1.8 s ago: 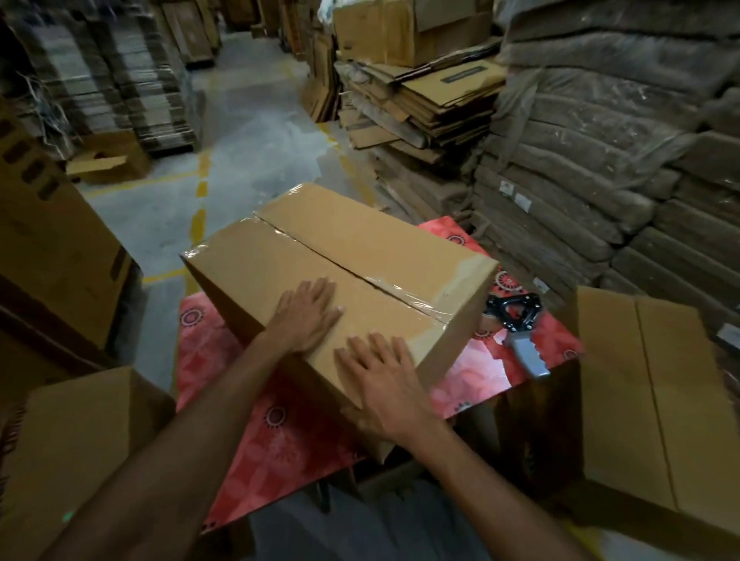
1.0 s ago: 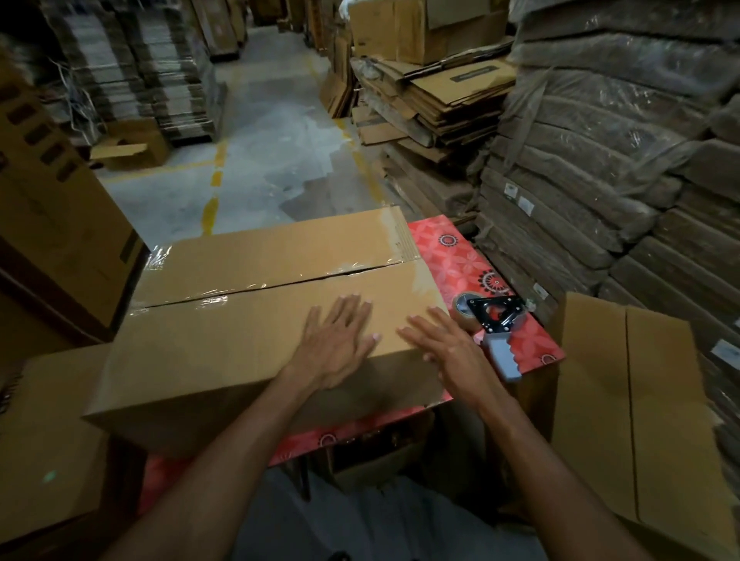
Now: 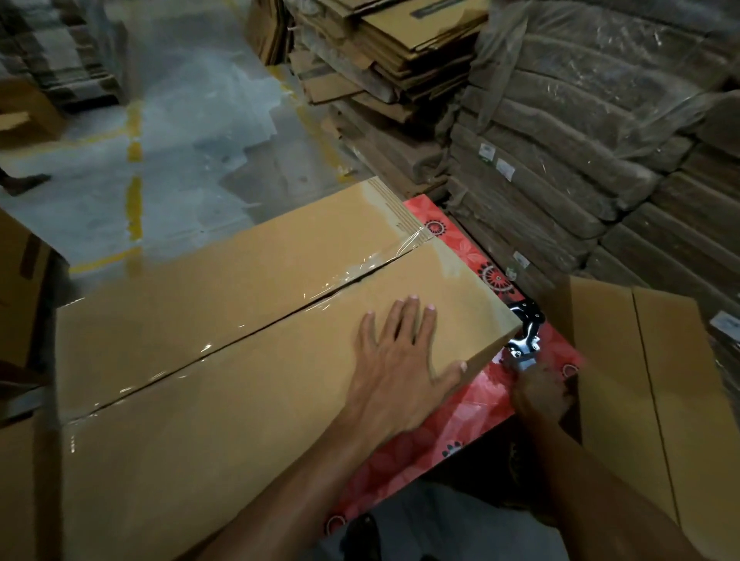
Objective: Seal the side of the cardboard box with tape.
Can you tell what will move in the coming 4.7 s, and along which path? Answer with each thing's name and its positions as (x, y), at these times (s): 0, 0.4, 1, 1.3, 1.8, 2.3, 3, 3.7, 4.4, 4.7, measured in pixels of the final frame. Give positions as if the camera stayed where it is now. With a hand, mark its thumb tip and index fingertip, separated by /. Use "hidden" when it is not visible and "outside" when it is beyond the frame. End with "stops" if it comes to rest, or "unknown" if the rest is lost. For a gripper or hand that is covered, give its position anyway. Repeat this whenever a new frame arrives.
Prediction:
handheld tape dispenser: (524, 332) (535, 276) (482, 239) (469, 235) (458, 202) (435, 165) (422, 172) (413, 172) (446, 207) (463, 217)
left hand: (460, 358)/(429, 301) (456, 341)/(435, 305) (417, 252)/(424, 259) (409, 266)/(412, 269) (385, 207)/(391, 200) (363, 154)/(372, 159) (365, 175)/(366, 181) (382, 186)/(387, 184) (402, 199)/(386, 170) (403, 199)/(387, 178)
right hand: (521, 372)/(544, 376) (543, 332)/(545, 328) (488, 325)/(477, 307) (471, 320)/(462, 303) (461, 263)/(455, 262) (435, 223)/(437, 224) (428, 221)/(425, 228) (422, 225)/(423, 228) (465, 273)/(467, 273) (486, 290)/(490, 289)

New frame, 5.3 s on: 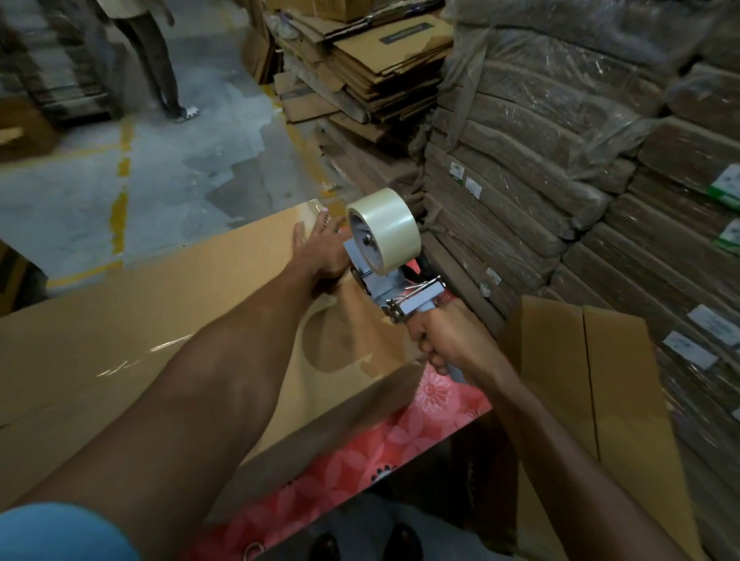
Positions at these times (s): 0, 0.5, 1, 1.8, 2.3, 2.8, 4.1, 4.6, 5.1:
handheld tape dispenser: (391, 266) (416, 286) (455, 325) (474, 388) (480, 411) (456, 344) (470, 339) stops
left hand: (347, 249)/(353, 222) (367, 287)/(378, 258) (404, 308)/(409, 302) (426, 330)/(416, 331) (439, 355)/(423, 345) (446, 370)/(433, 340) (323, 197)/(319, 211) (333, 221)/(331, 195) (334, 241)/(336, 214)
right hand: (416, 339)/(415, 342) (439, 375)/(440, 376) (476, 430)/(474, 430) (469, 492)/(471, 479) (454, 489)/(461, 493) (461, 401)/(470, 396) (318, 235)/(328, 213) (324, 260)/(340, 230) (352, 304)/(363, 269)

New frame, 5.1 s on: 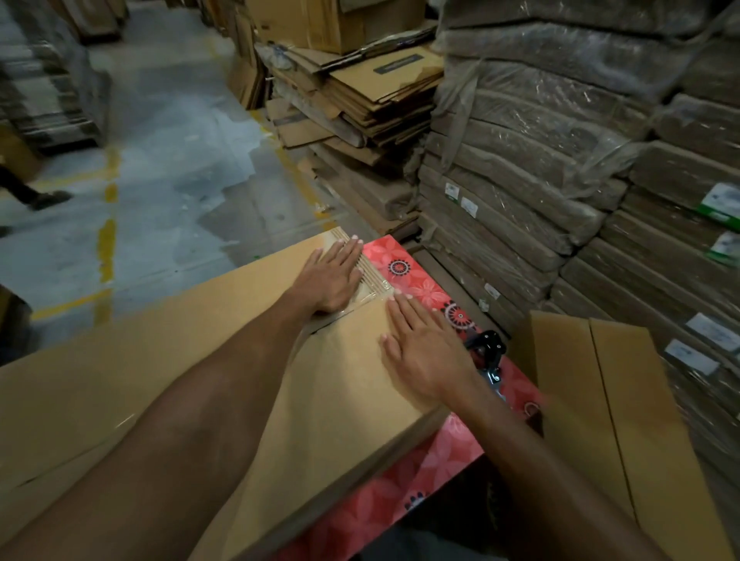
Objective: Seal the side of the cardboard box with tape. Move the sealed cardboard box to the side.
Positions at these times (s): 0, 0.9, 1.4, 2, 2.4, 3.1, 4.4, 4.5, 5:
large brown cardboard box: (220, 399) (220, 399) (220, 399) (220, 399) (220, 399) (243, 425) (210, 423) (171, 441) outside
left hand: (359, 267)/(358, 240) (388, 308)/(388, 277) (389, 325)/(369, 292) (185, 437)/(176, 391) (104, 462)/(96, 418) (81, 461)/(28, 435) outside outside unknown
right hand: (387, 330)/(393, 295) (439, 394)/(459, 350) (426, 413)/(474, 387) (188, 436)/(196, 393) (315, 364)/(316, 328) (336, 476)/(352, 432) (334, 478)/(344, 422) (296, 493)/(296, 446) outside

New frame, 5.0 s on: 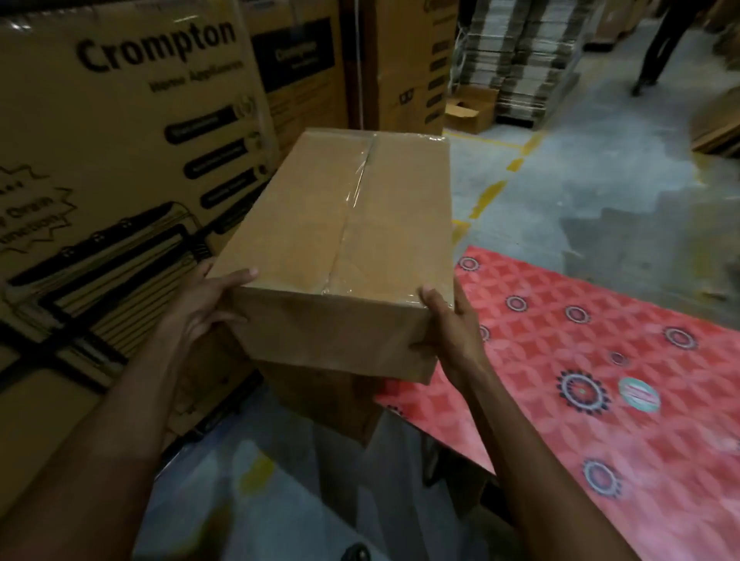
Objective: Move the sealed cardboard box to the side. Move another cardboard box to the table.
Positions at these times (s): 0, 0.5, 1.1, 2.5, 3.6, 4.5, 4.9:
large brown cardboard box: (347, 243) (285, 248) (340, 277) stops
narrow brown cardboard box: outside outside outside outside (661, 365) (617, 369) (635, 383)
left hand: (261, 271)/(234, 259) (221, 276)/(212, 269) (487, 340)/(496, 330) outside (632, 384)/(607, 332) (640, 324)/(603, 274) (657, 337)/(616, 285)
right hand: (424, 288)/(434, 268) (322, 296)/(346, 283) (555, 388)/(555, 383) unknown

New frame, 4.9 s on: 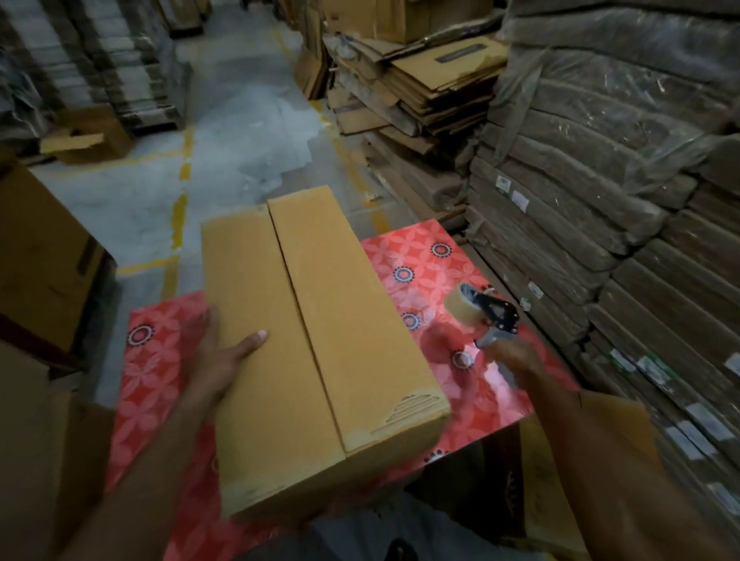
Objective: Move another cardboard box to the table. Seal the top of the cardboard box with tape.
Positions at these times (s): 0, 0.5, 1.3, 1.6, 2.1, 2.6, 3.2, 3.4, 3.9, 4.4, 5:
handheld tape dispenser: (488, 316) (378, 205) (311, 230) (315, 228) (320, 220) (315, 230) (309, 225) (308, 226) (346, 257) (320, 237) (351, 276)
narrow brown cardboard box: (314, 347) (388, 346) (408, 337) (408, 337) (408, 337) (408, 337) (408, 337) (408, 337) (408, 337) (380, 332) (370, 330)
left hand: (265, 331)/(216, 303) (333, 339)/(296, 324) (258, 252)/(273, 255) (272, 254)/(272, 250) (273, 210)/(273, 217) (275, 219)/(274, 219) (269, 217)/(276, 219) (282, 233)/(282, 235) (289, 226)/(295, 218) (304, 256)/(279, 206) (324, 245)/(292, 215)
right hand: (480, 358)/(483, 357) (398, 271)/(396, 271) (313, 286)/(312, 283) (313, 278)/(318, 278) (312, 264)/(321, 268) (315, 267)/(323, 275) (315, 264)/(320, 270) (320, 263)/(321, 267) (371, 306)/(369, 301) (339, 288)/(341, 286) (370, 335)/(375, 333)

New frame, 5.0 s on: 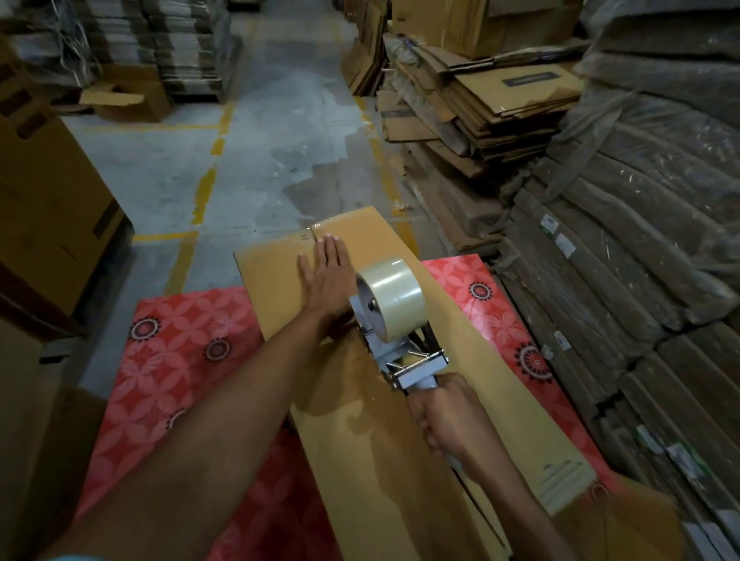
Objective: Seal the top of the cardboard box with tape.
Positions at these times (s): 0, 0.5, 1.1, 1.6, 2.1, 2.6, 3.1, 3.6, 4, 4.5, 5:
handheld tape dispenser: (397, 330) (383, 317) (397, 341) (445, 412) (420, 371) (475, 439) (518, 534) (491, 514) (524, 530) (550, 449) (564, 431)
narrow brown cardboard box: (399, 382) (377, 363) (365, 360) (360, 354) (351, 338) (349, 343) (350, 355) (350, 355) (350, 355) (356, 364) (350, 347)
left hand: (364, 276)/(335, 236) (342, 260)/(319, 226) (360, 327)/(343, 261) (364, 285)/(333, 256) (352, 325)/(340, 267) (390, 366)/(376, 295) (418, 334)/(377, 295) (417, 417)/(429, 366) (434, 429)/(429, 366) (421, 453)/(414, 391) (362, 346)/(352, 308)
right hand: (415, 416)/(421, 414) (402, 390)/(402, 392) (413, 412)/(417, 412) (456, 482)/(452, 490) (433, 443)/(433, 446) (487, 526)/(496, 526) outside outside outside (517, 462)/(534, 498) (496, 353)/(489, 335)

